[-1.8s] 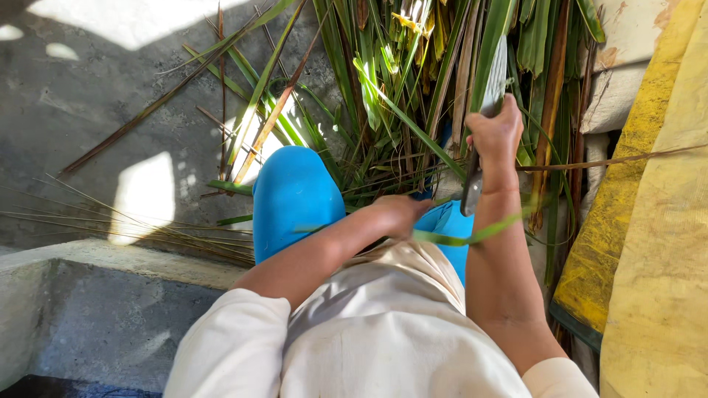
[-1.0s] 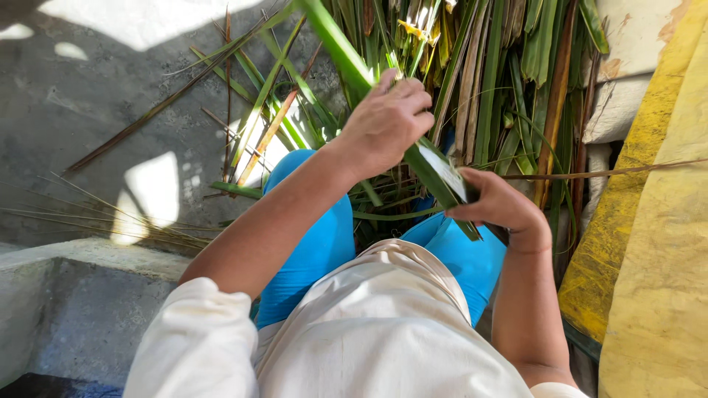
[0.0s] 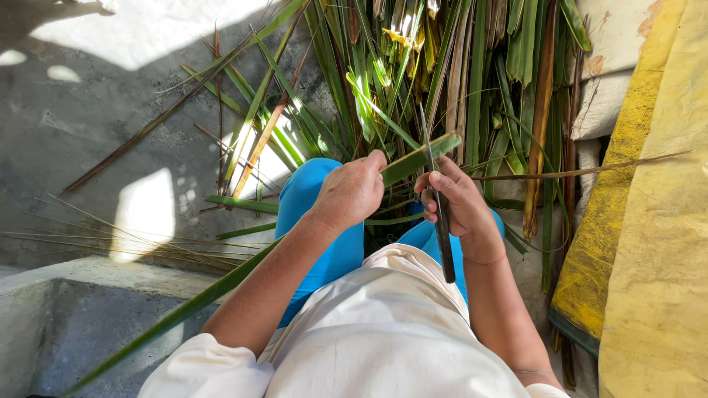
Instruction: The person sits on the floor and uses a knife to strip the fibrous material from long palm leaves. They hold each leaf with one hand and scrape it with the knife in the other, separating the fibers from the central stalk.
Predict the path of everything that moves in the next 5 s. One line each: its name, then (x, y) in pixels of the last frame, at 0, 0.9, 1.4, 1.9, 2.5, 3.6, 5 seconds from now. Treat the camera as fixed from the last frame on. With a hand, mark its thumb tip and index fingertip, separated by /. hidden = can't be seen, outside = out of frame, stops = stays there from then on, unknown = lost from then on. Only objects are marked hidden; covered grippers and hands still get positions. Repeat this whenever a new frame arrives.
knife with dark handle: (436, 197) (409, 202) (400, 210) (433, 188) (453, 194) (410, 213) (414, 220)
long green palm leaf: (249, 265) (329, 260) (312, 275) (307, 284) (302, 301) (321, 287) (319, 294)
left hand: (377, 175)/(384, 172) (392, 174)/(394, 185) (368, 190)/(375, 199) (362, 198)/(367, 211) (368, 199)/(375, 210) (376, 197)/(376, 205) (385, 196)/(394, 195)
right hand: (432, 176)/(429, 154) (399, 195)/(395, 175) (383, 210)/(403, 145) (416, 175)/(419, 148) (437, 171)/(450, 132) (397, 206)/(396, 167) (400, 213)/(402, 164)

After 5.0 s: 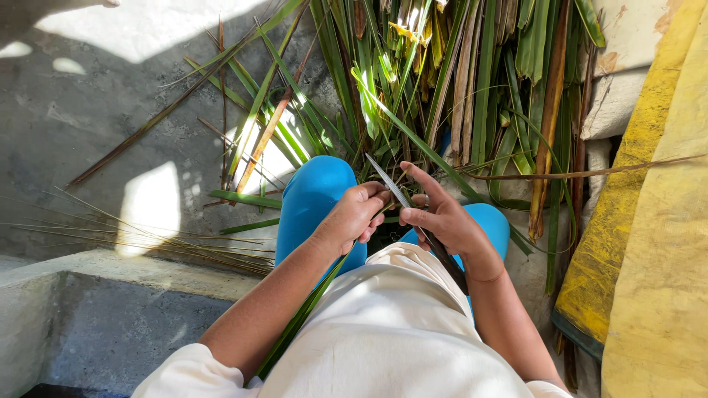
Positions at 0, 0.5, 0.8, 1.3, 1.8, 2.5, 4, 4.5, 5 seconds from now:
knife with dark handle: (416, 221) (417, 219) (459, 213) (461, 197) (425, 217) (451, 174) (412, 210) (429, 188) (434, 219)
long green palm leaf: (319, 293) (383, 199) (314, 293) (318, 255) (415, 28) (482, 95) (438, 75) (451, 87) (468, 71)
left hand: (387, 195)/(396, 194) (388, 194)/(392, 203) (388, 194)/(389, 206) (396, 182)/(411, 182) (484, 109)/(465, 110) (407, 217)/(410, 225) (384, 196)/(388, 195) (396, 224)/(396, 221) (388, 174)/(390, 185)
right hand: (402, 213)/(405, 163) (406, 211)/(413, 158) (440, 186)/(444, 143) (449, 176)/(440, 158) (411, 202)/(403, 193) (436, 154)/(432, 145) (395, 193)/(399, 162) (414, 163)/(417, 148) (414, 182)/(415, 172)

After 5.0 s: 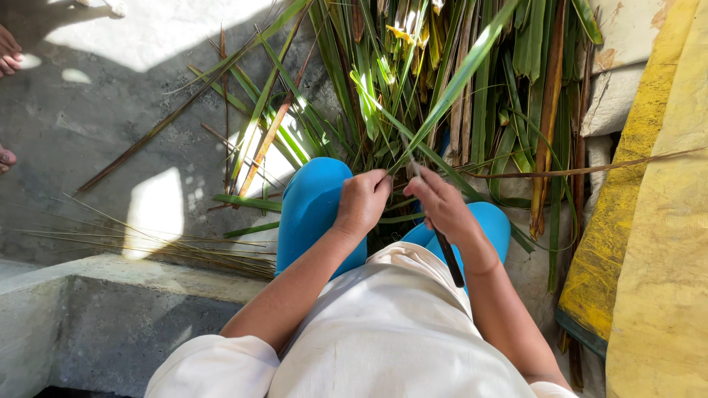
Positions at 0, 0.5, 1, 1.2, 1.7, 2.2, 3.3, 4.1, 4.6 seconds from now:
knife with dark handle: (435, 219) (405, 206) (408, 221) (406, 220) (438, 194) (414, 196) (451, 185) (463, 194) (458, 196)
long green palm leaf: (465, 72) (454, 79) (457, 85) (452, 92) (466, 106) (469, 114) (475, 136) (432, 172) (433, 173)
left hand: (388, 175)/(391, 186) (377, 178)/(375, 188) (378, 187)/(378, 192) (376, 191)/(378, 197) (360, 206)/(356, 226) (316, 220)/(323, 221) (352, 221)/(350, 214) (401, 201)/(397, 180) (422, 177)/(429, 186)
right hand: (413, 182)/(415, 172) (395, 196)/(392, 178) (393, 195)/(389, 180) (391, 199)/(385, 186) (432, 167)/(434, 156) (409, 184)/(409, 145) (441, 172)/(451, 158) (459, 178)/(470, 158) (448, 185)/(456, 159)

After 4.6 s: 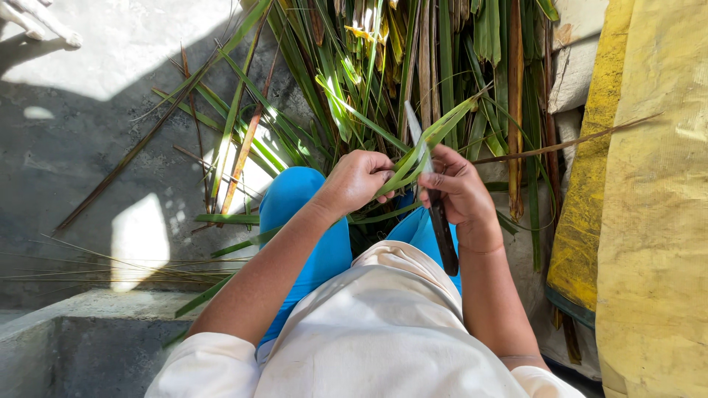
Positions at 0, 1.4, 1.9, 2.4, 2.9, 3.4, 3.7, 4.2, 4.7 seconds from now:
knife with dark handle: (431, 188) (512, 161) (492, 165) (638, 169) (446, 177) (402, 218) (404, 218) (423, 184) (409, 205)
long green palm leaf: (404, 168) (351, 151) (438, 138) (441, 79) (483, 90) (416, 92) (397, 99) (406, 113) (398, 106)
left hand: (393, 174)/(400, 182) (335, 160)/(340, 159) (364, 161)/(370, 162) (292, 146)/(297, 150) (364, 181)/(375, 186) (364, 179)/(375, 192) (359, 187)/(370, 200) (364, 208)/(374, 202) (359, 212)/(363, 221)
right hand: (420, 178)/(425, 152) (499, 161)/(505, 110) (485, 164)/(485, 143) (652, 114)/(651, 104) (434, 140)/(425, 130) (380, 197)/(374, 169) (384, 192)/(374, 165) (412, 157)/(408, 131) (393, 184)/(378, 154)

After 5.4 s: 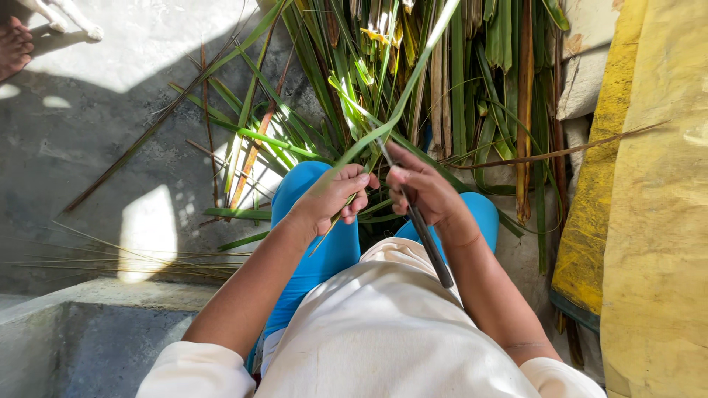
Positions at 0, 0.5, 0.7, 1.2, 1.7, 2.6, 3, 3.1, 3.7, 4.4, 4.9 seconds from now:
knife with dark handle: (409, 205) (449, 166) (438, 169) (415, 193) (449, 185) (482, 150) (499, 131) (530, 112) (479, 151) (435, 185) (410, 221)
long green palm leaf: (412, 83) (390, 156) (381, 155) (370, 170) (363, 189) (350, 153) (442, 112) (430, 108) (241, 86) (459, 80) (434, 88)
left hand: (369, 179)/(374, 186) (299, 249)/(308, 258) (269, 267)/(275, 279) (346, 204)/(351, 209) (327, 220)/(333, 235) (335, 187)/(342, 201) (325, 192)/(335, 200) (290, 198)/(297, 208) (255, 178)/(264, 162) (375, 188)/(382, 195) (368, 188)/(373, 197)
right hand: (395, 172)/(388, 143) (441, 132)/(438, 117) (435, 135)/(430, 116) (402, 174)/(400, 138) (436, 161)/(430, 116) (465, 142)/(461, 87) (490, 115)/(485, 77) (520, 87)/(521, 56) (413, 170)/(398, 148) (420, 162)/(411, 138) (387, 201)/(386, 169)

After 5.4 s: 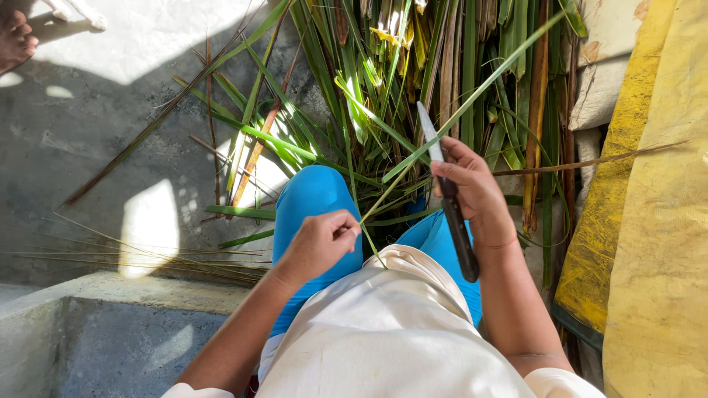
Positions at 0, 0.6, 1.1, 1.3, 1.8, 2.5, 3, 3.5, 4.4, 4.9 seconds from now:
knife with dark handle: (446, 188) (432, 205) (459, 182) (432, 190) (410, 219) (437, 198) (396, 222) (551, 108) (421, 220) (445, 195)
long green palm leaf: (454, 119) (461, 97) (449, 127) (440, 120) (417, 140) (365, 182) (395, 165) (420, 128) (463, 91) (441, 129)
left hand: (353, 230)/(356, 240) (397, 166)/(400, 168) (316, 229)/(314, 237) (341, 201)/(344, 203) (375, 187)/(375, 193) (238, 251)/(245, 258) (342, 194)/(342, 208) (293, 198)/(297, 208) (387, 191)/(393, 194) (366, 228)/(375, 234)
right hand: (431, 167)/(433, 139) (419, 179)/(420, 143) (447, 154)/(450, 128) (424, 166)/(427, 137) (402, 202)/(395, 173) (433, 179)/(432, 151) (391, 209)/(371, 171) (556, 90)/(570, 51) (408, 196)/(395, 163) (436, 165)/(422, 147)

